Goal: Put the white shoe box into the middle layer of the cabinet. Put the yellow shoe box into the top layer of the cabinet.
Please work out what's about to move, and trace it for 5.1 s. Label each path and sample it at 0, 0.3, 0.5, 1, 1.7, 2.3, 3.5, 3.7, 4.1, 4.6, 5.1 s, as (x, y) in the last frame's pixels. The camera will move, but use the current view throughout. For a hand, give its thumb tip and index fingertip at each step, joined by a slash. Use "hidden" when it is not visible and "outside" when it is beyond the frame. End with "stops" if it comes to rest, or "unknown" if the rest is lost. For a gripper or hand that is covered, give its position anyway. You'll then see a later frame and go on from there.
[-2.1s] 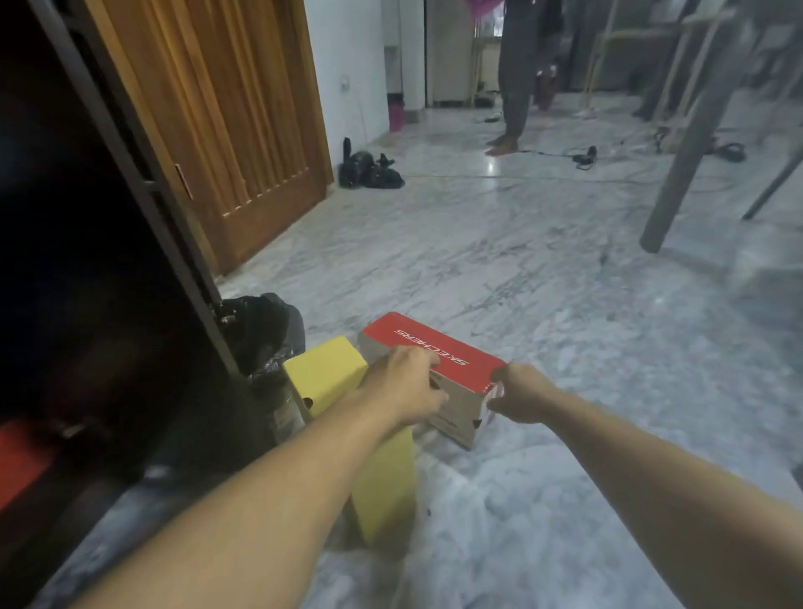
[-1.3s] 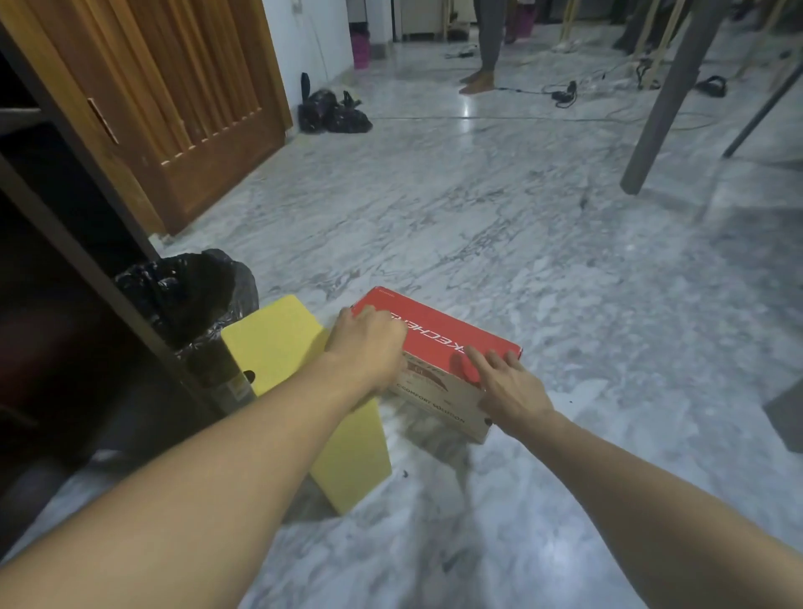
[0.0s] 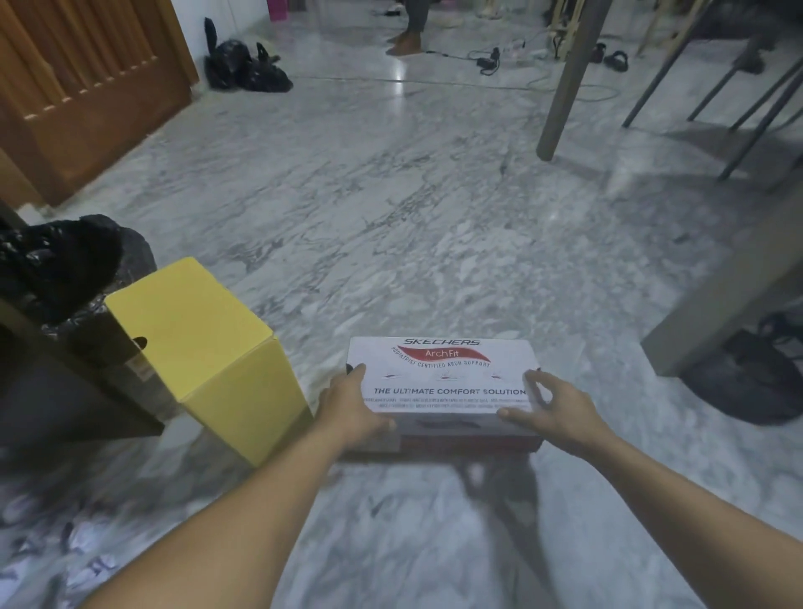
white and red Skechers shoe box: (442, 392) (471, 343) (488, 294) hidden hidden hidden hidden hidden hidden hidden hidden
yellow shoe box: (211, 358) (211, 358) (211, 358) (211, 358) (211, 358) (211, 358) (211, 358) (211, 358) (211, 358) (211, 358) (198, 393)
left hand: (408, 430)/(370, 376) (398, 361)/(356, 301) (397, 307)/(348, 251) unknown
right hand: (499, 412)/(527, 373) (540, 361)/(570, 321) (579, 305)/(609, 257) unknown

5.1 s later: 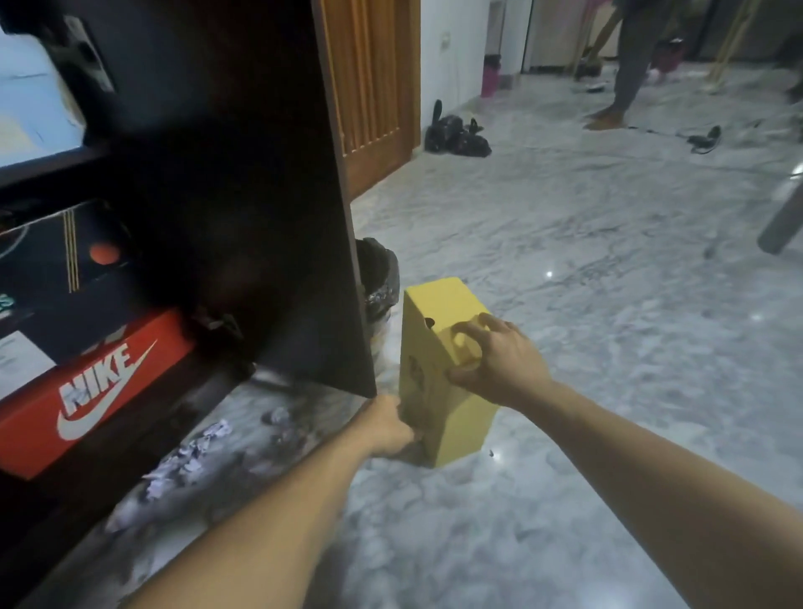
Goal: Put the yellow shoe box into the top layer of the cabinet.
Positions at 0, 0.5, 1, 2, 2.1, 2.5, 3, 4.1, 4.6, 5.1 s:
yellow shoe box: (445, 374) (523, 386) (537, 406) (478, 417) (414, 421) outside hidden hidden hidden hidden
left hand: (420, 429)/(408, 405) (458, 439)/(448, 430) (472, 433)/(465, 420) (352, 402)/(324, 331) (292, 404)/(257, 321) outside unknown
right hand: (448, 374)/(452, 331) (591, 381)/(599, 363) (601, 455)/(613, 424) (577, 407)/(583, 322) (547, 399)/(551, 304) (254, 254)/(224, 75) unknown

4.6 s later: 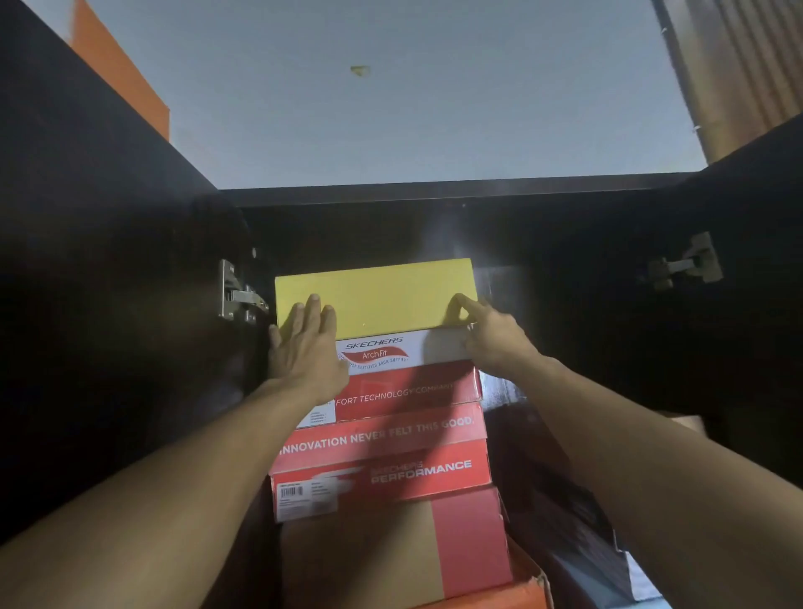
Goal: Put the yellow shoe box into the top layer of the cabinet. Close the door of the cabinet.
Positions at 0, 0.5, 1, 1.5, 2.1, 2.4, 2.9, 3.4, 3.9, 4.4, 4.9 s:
yellow shoe box: (376, 299) (353, 320) stops
dark wooden cabinet door: (747, 326) (747, 326) (747, 326) (747, 326) (747, 326) outside outside outside outside outside outside
left hand: (345, 358)/(326, 300) (355, 396)/(322, 327) (510, 495)/(475, 428) outside unknown
right hand: (469, 338)/(450, 314) (461, 368)/(447, 329) (577, 455)/(587, 414) outside unknown

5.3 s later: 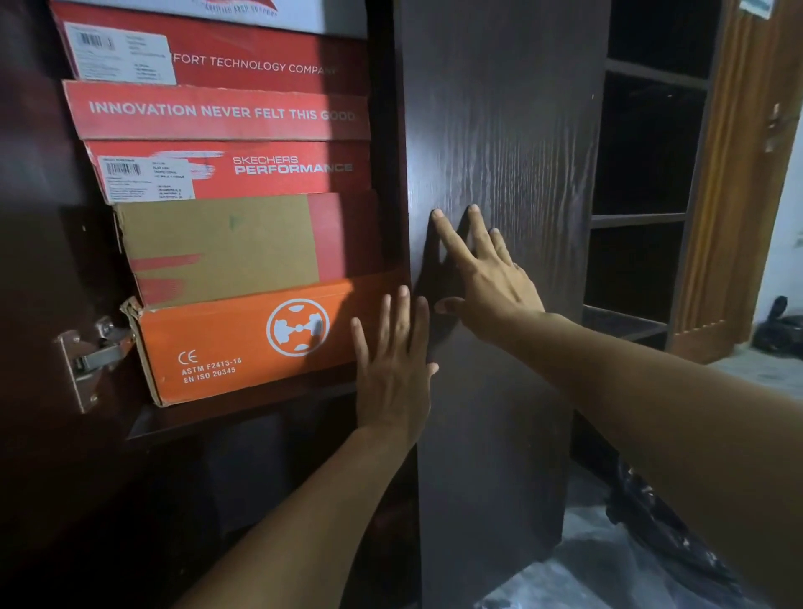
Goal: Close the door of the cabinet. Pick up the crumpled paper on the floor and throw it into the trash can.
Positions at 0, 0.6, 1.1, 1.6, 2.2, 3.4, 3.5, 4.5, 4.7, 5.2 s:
dark wooden cabinet door: (499, 264) (495, 268) (480, 506) stops
dark wooden cabinet door: (38, 326) (38, 326) (38, 326) (38, 326) (48, 220) (264, 218) (261, 217) (318, 544) stops
left hand: (435, 368)/(413, 298) (415, 391)/(409, 310) (400, 414)/(360, 351) unknown
right hand: (442, 303)/(440, 209) (463, 309)/(453, 223) (419, 312)/(416, 212) unknown

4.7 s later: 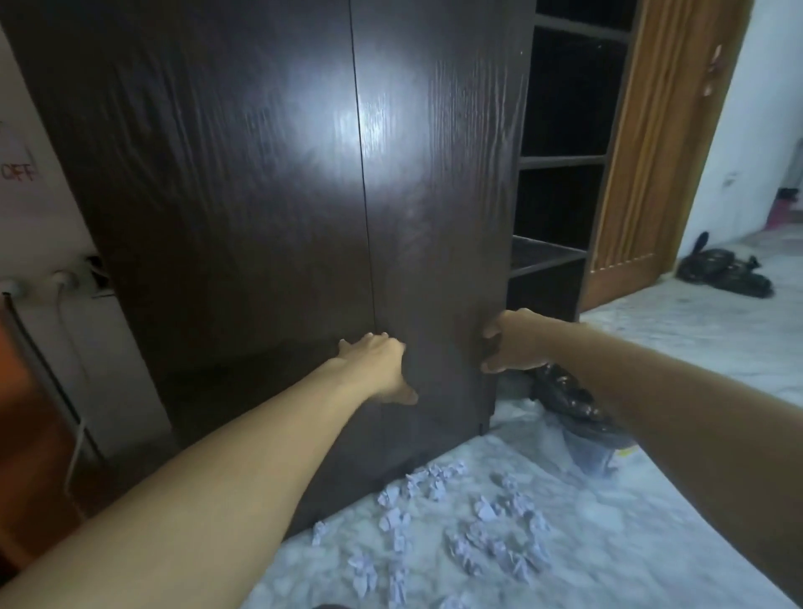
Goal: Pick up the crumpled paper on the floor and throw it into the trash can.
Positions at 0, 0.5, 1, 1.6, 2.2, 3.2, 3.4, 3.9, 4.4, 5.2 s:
trash can with black liner: (590, 421) (590, 421) (598, 384) (597, 410) (603, 426) stops
handful of crumpled paper: (398, 571) (398, 571) (398, 571) (398, 571) (398, 571) (398, 571) (398, 571) (407, 552) (406, 557) (427, 550)
handful of crumpled paper: (454, 601) (454, 601) (454, 601) (454, 601) (454, 601) (454, 601) (454, 601) (455, 590) (462, 575) (478, 556)
left hand: (417, 400)/(398, 350) (519, 450)/(497, 412) (559, 425)/(561, 386) (553, 444)/(568, 402) (514, 478)/(514, 429) (448, 595)/(396, 538) (437, 594)/(390, 534) (424, 572)/(406, 551) (419, 572)/(404, 547) (425, 581)/(430, 539)
right hand: (479, 370)/(486, 339) (570, 421)/(585, 416) (614, 418)/(599, 404) (628, 450)/(610, 428) (560, 484)/(552, 459) (469, 599)/(479, 538) outside/(465, 543) (456, 602)/(464, 574) (465, 591)/(459, 557) (470, 576)/(480, 541)

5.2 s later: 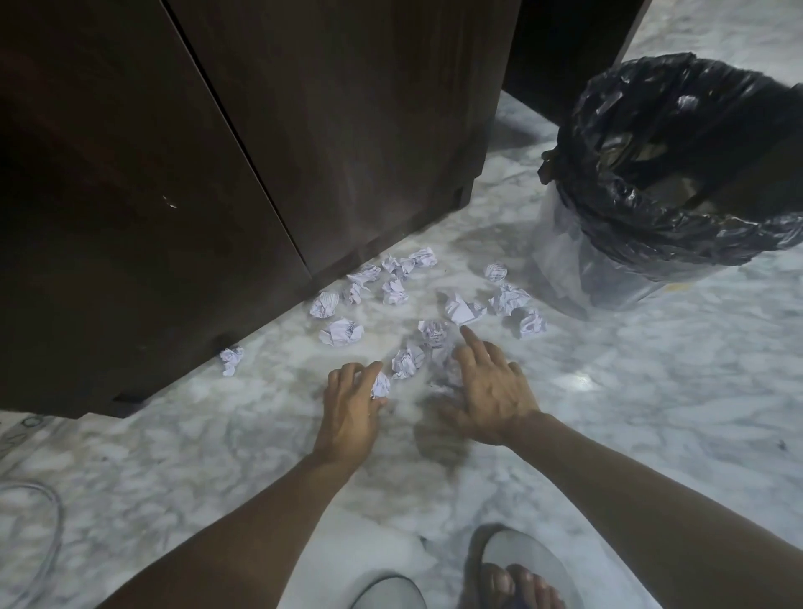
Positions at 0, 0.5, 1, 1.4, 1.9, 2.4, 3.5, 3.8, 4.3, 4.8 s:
handful of crumpled paper: (376, 384) (383, 389) (391, 363) (555, 155) hidden hidden hidden hidden hidden hidden
handful of crumpled paper: (449, 377) (454, 396) (477, 368) (671, 128) hidden hidden hidden hidden hidden hidden
handful of crumpled paper: (420, 347) (420, 347) (420, 347) (420, 347) (420, 347) (420, 347) (409, 318) (407, 310) (401, 328) (415, 332)
handful of crumpled paper: (502, 304) (502, 304) (502, 304) (502, 304) (502, 304) (502, 304) (502, 304) (467, 313) (474, 318) (488, 334)
left hand: (379, 404)/(383, 363) (387, 411)/(389, 369) (386, 380)/(392, 341) (532, 188)/(538, 135) (701, 156)/(688, 77) (604, 126)/(600, 106) (448, 320)/(444, 291) (417, 321)/(419, 301) (427, 340)/(385, 298) (427, 338)/(418, 322)
right hand: (438, 403)/(452, 356) (455, 428)/(448, 402) (489, 374)/(479, 356) (641, 144)/(667, 126) (778, 140)/(791, 98) (716, 153)/(713, 125) (460, 309)/(464, 269) (470, 316)/(460, 302) (458, 339)/(464, 289) (475, 339)/(480, 333)

